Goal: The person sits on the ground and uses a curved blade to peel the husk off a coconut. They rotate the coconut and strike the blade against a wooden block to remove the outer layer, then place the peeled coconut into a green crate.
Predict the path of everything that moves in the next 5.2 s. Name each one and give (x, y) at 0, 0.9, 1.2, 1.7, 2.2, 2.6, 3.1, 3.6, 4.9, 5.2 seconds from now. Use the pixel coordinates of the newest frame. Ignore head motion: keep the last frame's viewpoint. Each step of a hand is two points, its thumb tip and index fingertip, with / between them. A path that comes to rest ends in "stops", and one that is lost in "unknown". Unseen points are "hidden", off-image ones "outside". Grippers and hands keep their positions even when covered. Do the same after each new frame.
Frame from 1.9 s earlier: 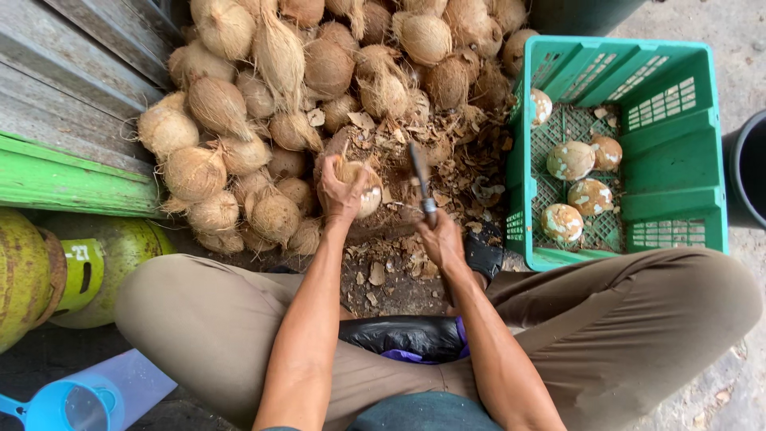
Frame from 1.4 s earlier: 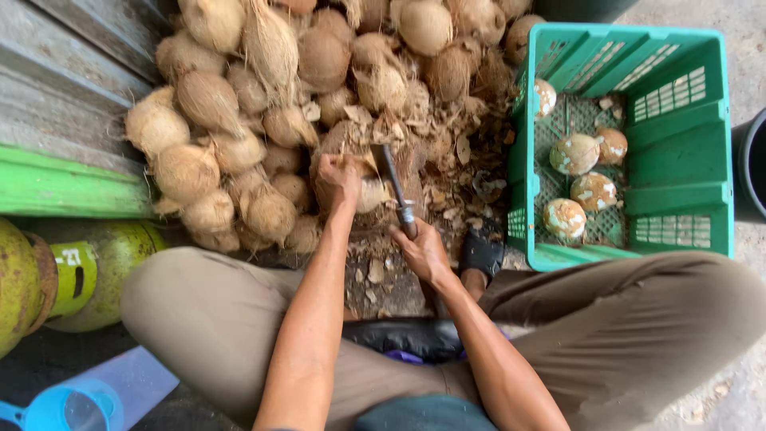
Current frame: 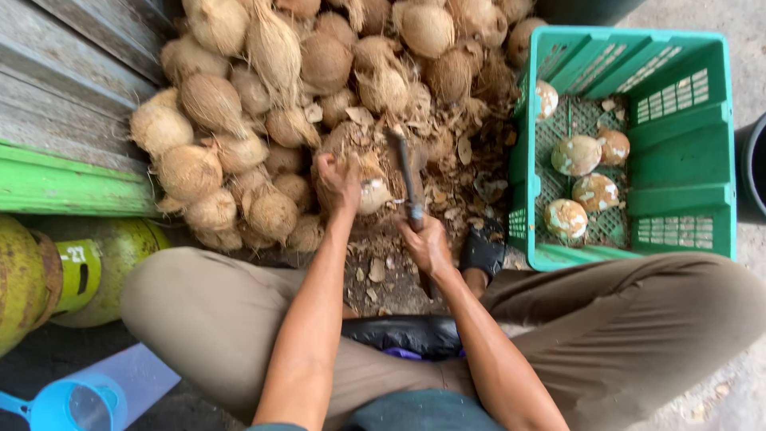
cleaver with wooden handle: (414, 211) (406, 207) (408, 211) (409, 217) (407, 213) (417, 213) (407, 213) (405, 209) (396, 221) (398, 223)
left hand: (353, 157)/(337, 158) (347, 151)/(332, 148) (348, 154)/(336, 154) (368, 160)/(345, 158) (347, 156)/(341, 165) (349, 159)/(345, 168) (349, 150)/(313, 147) (371, 153)/(323, 149) (333, 161)/(340, 171) (337, 163)/(342, 171)
right hand: (398, 218)/(408, 236) (398, 218)/(397, 223) (405, 225)/(405, 234) (398, 222)/(405, 228) (393, 216)/(398, 234) (400, 209)/(408, 230) (390, 227)/(401, 241) (400, 223)/(405, 221) (396, 229)/(404, 243) (398, 227)/(403, 240)

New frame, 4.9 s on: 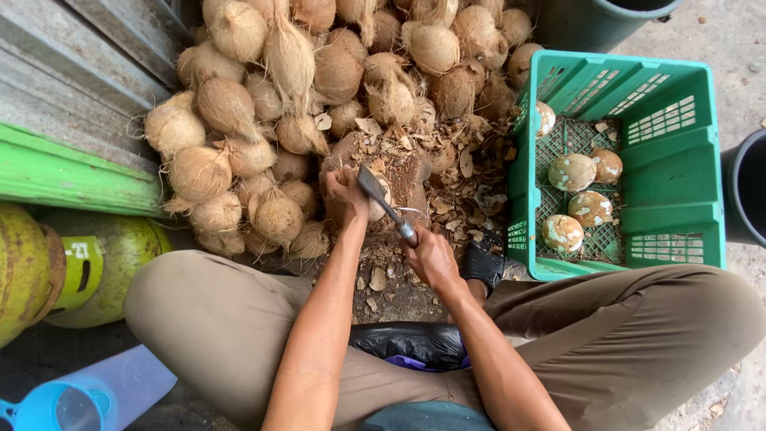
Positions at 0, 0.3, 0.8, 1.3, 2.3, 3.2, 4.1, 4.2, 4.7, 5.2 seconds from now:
cleaver with wooden handle: (405, 230) (406, 231) (433, 198) (413, 117) (434, 214) (412, 224) (413, 229) (416, 217) (411, 226) (424, 223)
left hand: (344, 171)/(350, 181) (347, 173)/(351, 181) (353, 171)/(351, 184) (369, 169)/(343, 172) (361, 169)/(352, 181) (369, 162)/(348, 169) (363, 174)/(353, 181) (364, 178)/(353, 180) (367, 182)/(354, 180) (371, 171)/(353, 178)
right hand: (404, 237)/(412, 252) (406, 235)/(411, 248) (415, 208)/(420, 223) (395, 128)/(404, 143) (415, 220)/(420, 238) (405, 224)/(407, 235) (403, 232)/(404, 242) (405, 226)/(410, 239) (403, 238)/(405, 249) (410, 229)/(416, 245)

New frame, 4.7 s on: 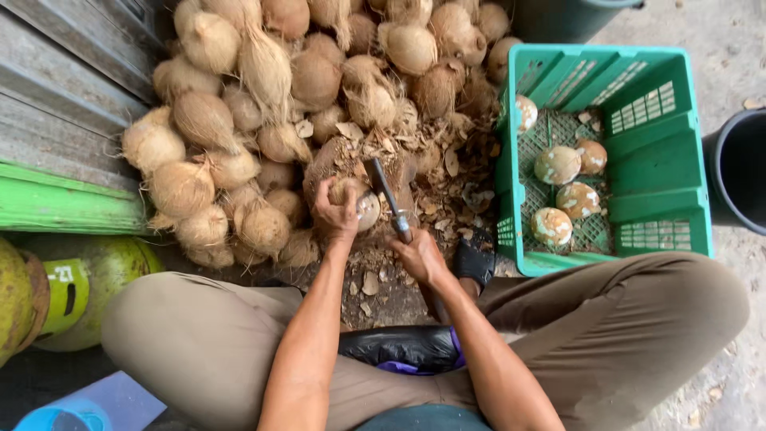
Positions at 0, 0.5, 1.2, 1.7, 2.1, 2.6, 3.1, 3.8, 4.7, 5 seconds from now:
cleaver with wooden handle: (401, 224) (413, 220) (403, 222) (417, 216) (408, 224) (411, 229) (408, 225) (410, 217) (400, 222) (401, 227)
left hand: (353, 182)/(341, 179) (358, 170)/(340, 177) (360, 171)/(340, 182) (359, 181)/(340, 186) (359, 182)/(334, 183) (359, 180)/(333, 194) (345, 171)/(340, 179) (353, 171)/(341, 173) (339, 167)/(337, 178) (350, 166)/(341, 173)
right hand: (393, 236)/(395, 247) (399, 227)/(406, 242) (398, 231)/(402, 244) (401, 222)/(410, 240) (399, 234)/(403, 245) (399, 241)/(403, 248) (397, 233)/(402, 243) (401, 231)/(407, 242) (390, 223)/(398, 238) (392, 233)/(398, 244)

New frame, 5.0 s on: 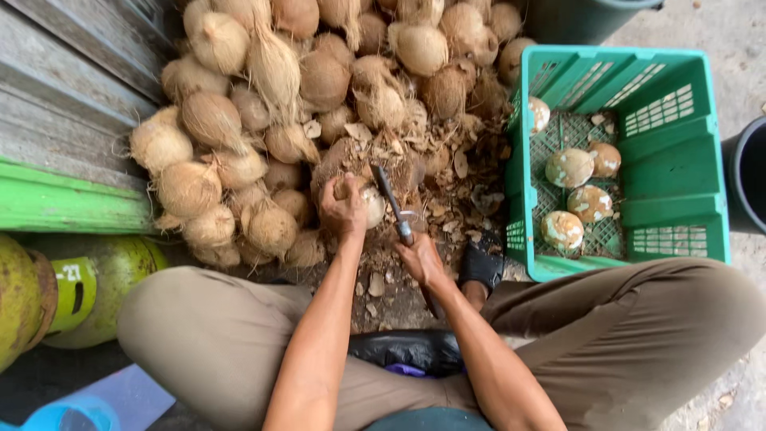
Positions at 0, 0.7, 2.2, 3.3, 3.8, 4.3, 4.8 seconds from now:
partly husked coconut: (359, 204) (358, 201) (35, 428) outside outside outside (366, 195)
cleaver with wooden handle: (405, 230) (418, 226) (438, 192) (447, 203) (383, 236) (415, 215) (443, 187)
left hand: (353, 169)/(345, 176) (357, 180)/(346, 174) outside (16, 412)/outside outside outside (379, 177)/(352, 162)
right hand: (395, 236)/(401, 247) (405, 241)/(421, 246) (417, 198)/(428, 213) (429, 217)/(429, 222) (372, 251)/(389, 261) (403, 227)/(411, 241) (429, 198)/(439, 215)

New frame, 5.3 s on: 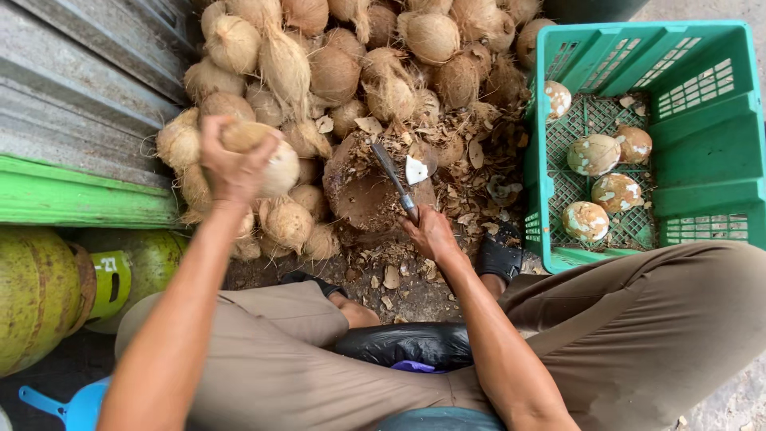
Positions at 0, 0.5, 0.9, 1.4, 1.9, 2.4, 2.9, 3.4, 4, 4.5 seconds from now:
partly husked coconut: (261, 159) (208, 152) (205, 166) (308, 181) (362, 192) (351, 200) (354, 200) (352, 202) (358, 195) (355, 207)
cleaver with wooden handle: (408, 204) (312, 241) (366, 232) (392, 235) (436, 214) (409, 219) (409, 211) (396, 220) (420, 197) (402, 225)
left hand: (270, 135)/(236, 125) (170, 119)/(160, 125) (172, 134)/(168, 143) (309, 159)/(276, 148) (384, 189)/(332, 169) (340, 173)/(336, 181) (342, 181)/(342, 180) (346, 182)/(345, 181) (347, 185)/(346, 180) (346, 188)/(345, 182)
right hand: (404, 220)/(416, 225) (311, 255)/(325, 255) (367, 242)/(364, 250) (385, 255)/(392, 260) (420, 225)/(432, 224) (400, 228)/(405, 229) (394, 221)/(399, 230) (386, 228)/(393, 241) (400, 215)/(408, 233) (391, 235)/(393, 242)

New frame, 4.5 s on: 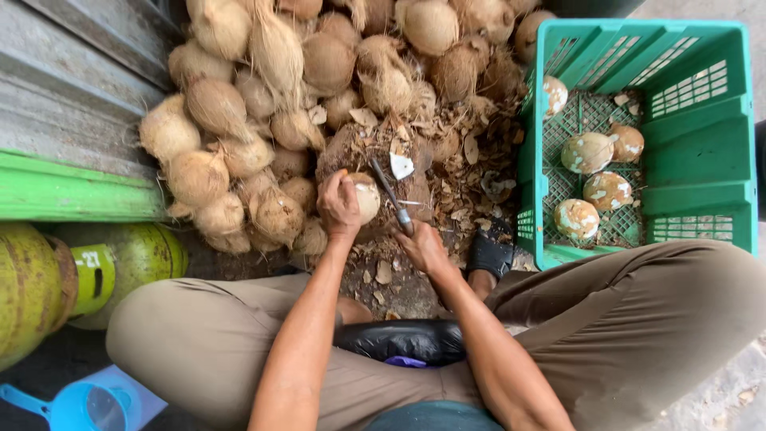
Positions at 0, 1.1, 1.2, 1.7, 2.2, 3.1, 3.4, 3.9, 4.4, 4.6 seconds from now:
left hand: (347, 180)/(345, 173) (365, 187)/(341, 183) (353, 176)/(338, 175) (340, 169)/(340, 175) (341, 174)/(340, 180) (351, 179)/(335, 180) stops
right hand: (392, 229)/(394, 235) (394, 229)/(406, 239) (400, 219)/(411, 232) (389, 230)/(391, 240) (387, 225)/(397, 238) (392, 234)/(391, 245) (392, 233)/(391, 240) (389, 231)/(393, 245) (392, 223)/(398, 233) (389, 238)/(391, 243)

